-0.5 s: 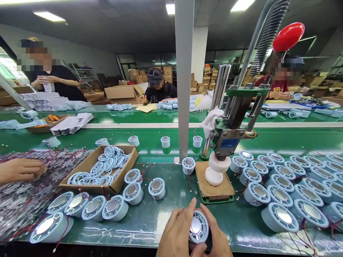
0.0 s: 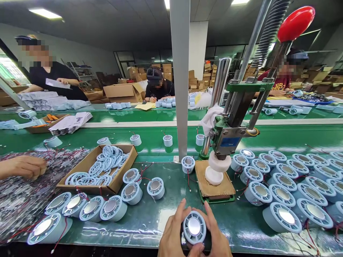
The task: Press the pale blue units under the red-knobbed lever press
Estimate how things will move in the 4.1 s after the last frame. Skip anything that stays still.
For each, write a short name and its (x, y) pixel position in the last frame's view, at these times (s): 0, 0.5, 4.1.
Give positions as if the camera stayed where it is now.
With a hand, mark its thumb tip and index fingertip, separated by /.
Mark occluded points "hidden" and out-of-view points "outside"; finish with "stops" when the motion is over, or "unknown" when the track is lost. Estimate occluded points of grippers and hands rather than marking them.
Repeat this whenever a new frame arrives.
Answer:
pale blue round unit with metal disc: (194, 229) (194, 210) hidden
left hand: (189, 245)/(184, 203) (197, 208)/(190, 187) (175, 241)/(184, 221)
right hand: (198, 237)/(207, 204) (254, 167)/(242, 136) (213, 216)/(212, 222)

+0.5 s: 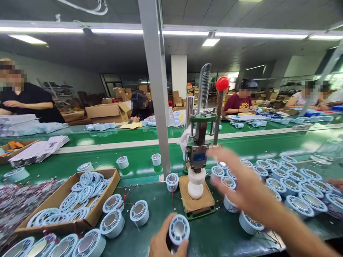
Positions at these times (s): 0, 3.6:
left hand: (182, 228)/(176, 206) outside/(171, 247)
right hand: (213, 178)/(203, 155) (198, 234)/(198, 241)

